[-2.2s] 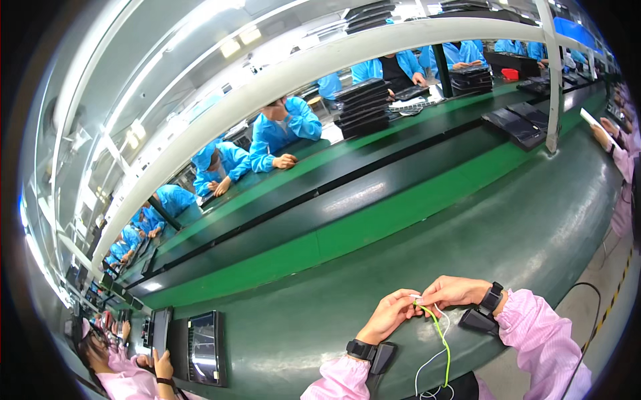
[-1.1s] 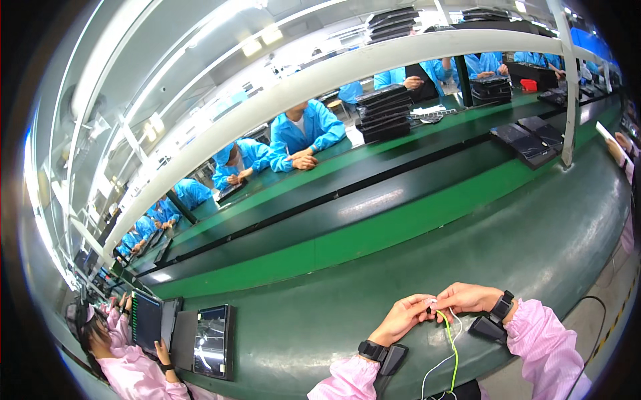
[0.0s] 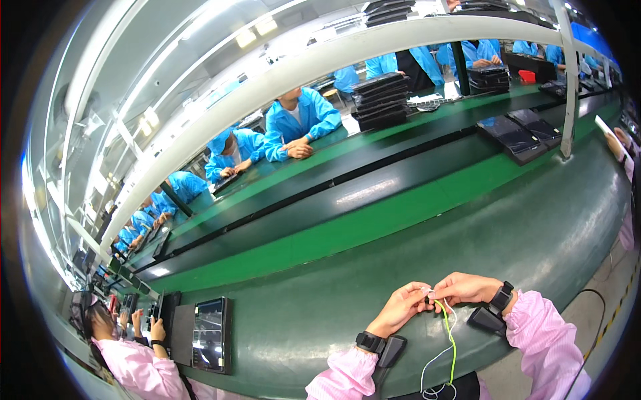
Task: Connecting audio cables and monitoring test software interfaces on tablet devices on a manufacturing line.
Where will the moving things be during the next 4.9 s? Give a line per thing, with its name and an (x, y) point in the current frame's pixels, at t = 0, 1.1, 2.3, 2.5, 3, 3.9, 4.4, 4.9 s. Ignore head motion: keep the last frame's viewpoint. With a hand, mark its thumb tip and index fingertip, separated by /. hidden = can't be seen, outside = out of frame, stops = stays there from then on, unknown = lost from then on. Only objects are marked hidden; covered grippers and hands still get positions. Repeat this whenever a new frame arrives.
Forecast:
green cable: (452, 338) (453, 339) (451, 339) (452, 340) (452, 341) (448, 341) (438, 341) (434, 345)
left hand: (424, 290)/(431, 288) (424, 291)/(433, 285) (423, 290)/(431, 288) (423, 290)/(431, 286) (422, 292)/(431, 288) (417, 289)/(426, 286) (394, 256)/(398, 260) (433, 185)/(424, 194)
right hand: (431, 293)/(430, 305) (431, 293)/(433, 306) (430, 294)/(432, 306) (430, 294)/(432, 306) (429, 295)/(433, 306) (425, 294)/(427, 306) (419, 298)/(420, 308) (417, 302)/(418, 312)

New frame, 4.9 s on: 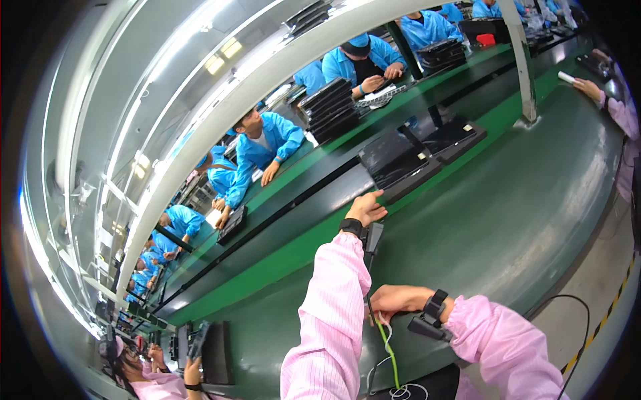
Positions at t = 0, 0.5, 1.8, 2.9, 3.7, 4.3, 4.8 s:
green cable: (389, 350) (391, 354) (427, 390) (397, 395) (388, 398) (384, 398) (383, 397)
white earphone cable: (379, 365) (386, 362) outside outside outside outside outside
black tablet: (395, 159) (391, 159) (320, 320) (330, 352) (339, 360) (342, 357) (344, 355)
black tablet: (444, 135) (439, 131) (392, 264) (414, 304) stops
black foam tray: (423, 150) (419, 149) (360, 300) (370, 334) (379, 338) stops
left hand: (380, 189)/(377, 198) (381, 182)/(374, 192) (353, 361)/(347, 349) (309, 289)/(307, 294) (313, 307)/(310, 299) (313, 306)/(310, 299) (325, 318)/(312, 299)
right hand: (366, 311)/(370, 320) (366, 312)/(371, 321) (422, 367)/(426, 369) outside/(387, 398) outside outside outside

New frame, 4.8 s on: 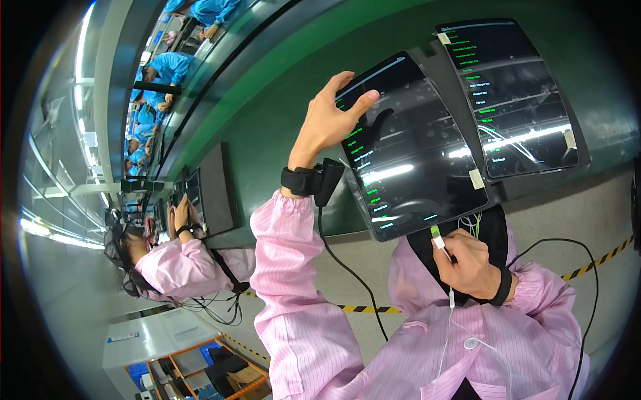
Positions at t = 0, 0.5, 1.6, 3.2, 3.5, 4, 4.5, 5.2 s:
green cable: (436, 232) (450, 247) stops
white earphone cable: (452, 292) (468, 281) (497, 264) (498, 267) (496, 265) (487, 262) (505, 254) (505, 247)
black tablet: (411, 148) (391, 115) stops
left hand: (373, 95)/(348, 77) (379, 137)/(342, 78) (491, 32)/(450, 22) (484, 56)/(431, 20) (488, 73)/(434, 23) (481, 102)/(446, 28) (457, 88)/(405, 7) (426, 242)/(345, 200)
right hand: (439, 244)/(446, 250) (471, 230)/(477, 235) (559, 183)/(553, 191) (536, 192)/(532, 214) (535, 193)/(533, 213) (505, 303)/(493, 299) (515, 278)/(512, 273) (514, 248)/(506, 219)

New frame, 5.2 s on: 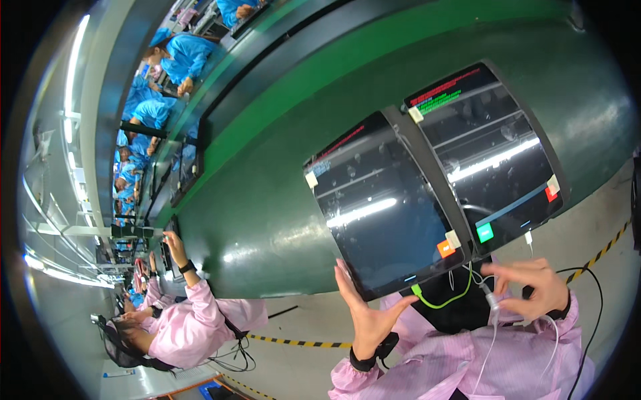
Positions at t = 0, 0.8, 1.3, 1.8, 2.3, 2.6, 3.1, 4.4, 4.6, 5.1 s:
white earphone cable: (491, 298) (465, 315) (465, 315) (465, 315) (465, 315) (465, 315) (465, 315) (474, 318) (481, 318) (485, 314)
left hand: (416, 298)/(335, 267) (397, 287)/(321, 240) (398, 287)/(319, 230) (398, 282)/(318, 227) (392, 279)/(320, 226) (382, 276)/(319, 229) (376, 273)/(322, 229) (409, 274)/(398, 234) (460, 267)/(456, 229) (463, 258)/(454, 214)
right hand: (499, 298)/(491, 275) (548, 234)/(561, 177) (549, 231)/(559, 188) (550, 227)/(560, 190) (544, 245)/(560, 203) (489, 281)/(502, 261) (505, 224)/(524, 205) (507, 256)/(512, 251) stops

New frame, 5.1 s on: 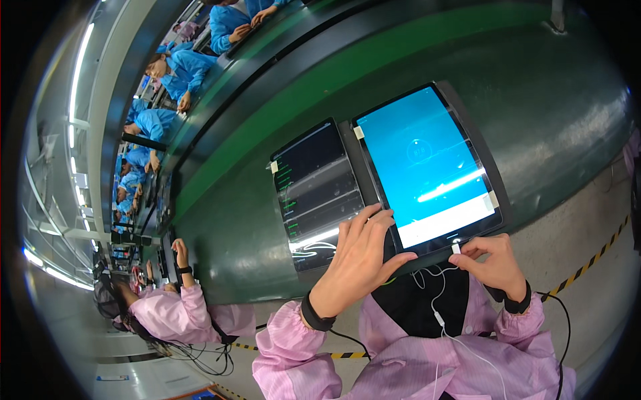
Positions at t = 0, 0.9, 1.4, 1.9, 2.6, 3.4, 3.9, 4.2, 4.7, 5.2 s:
green cable: (374, 289) (374, 289) (374, 289) (374, 289) (374, 289) (347, 270) (350, 282) (355, 282) (449, 261) (466, 249)
white earphone cable: (437, 313) (433, 313) (428, 315) (427, 313) (435, 325) (392, 330) (397, 337) (405, 332) (437, 316) (446, 322)
left hand: (409, 258)/(395, 218) (416, 258)/(401, 221) (414, 269)/(408, 250) (431, 269)/(398, 234) (451, 253)/(411, 223) (346, 267)/(294, 247) (349, 274)/(294, 246) (348, 275)/(298, 245) (311, 268)/(264, 237) (360, 131)/(329, 108)
right hand: (453, 258)/(461, 254) (452, 259)/(461, 255) (454, 258)/(463, 255) (455, 259)/(458, 258) (474, 280)/(477, 284) (362, 282)/(378, 283) (364, 295)/(380, 299) (367, 294)/(386, 299) (452, 275)/(467, 284) (471, 262)/(483, 274)

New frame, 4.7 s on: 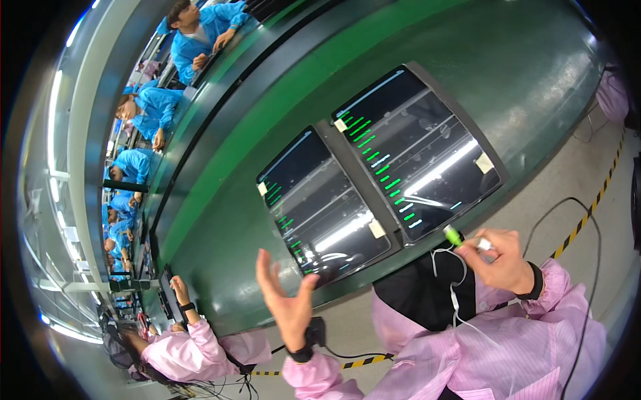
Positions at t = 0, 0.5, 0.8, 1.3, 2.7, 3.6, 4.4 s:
green cable: (454, 237) (469, 222) (464, 225) (464, 222) (471, 240) stops
white earphone cable: (454, 296) (465, 300) (464, 297) (465, 293) (463, 304) (400, 317) (416, 321)
left hand: (316, 276)/(263, 253) (340, 128)/(304, 112) (362, 106)/(323, 92) (383, 117)/(337, 94) (376, 133)/(328, 95) (294, 169)/(263, 156) (306, 179)/(265, 157)
right hand: (460, 251)/(477, 257) (475, 235)/(490, 243) (470, 239)/(484, 245) (470, 234)/(478, 239) (465, 278)/(466, 275) (366, 279)/(382, 289) (360, 273)/(369, 289)

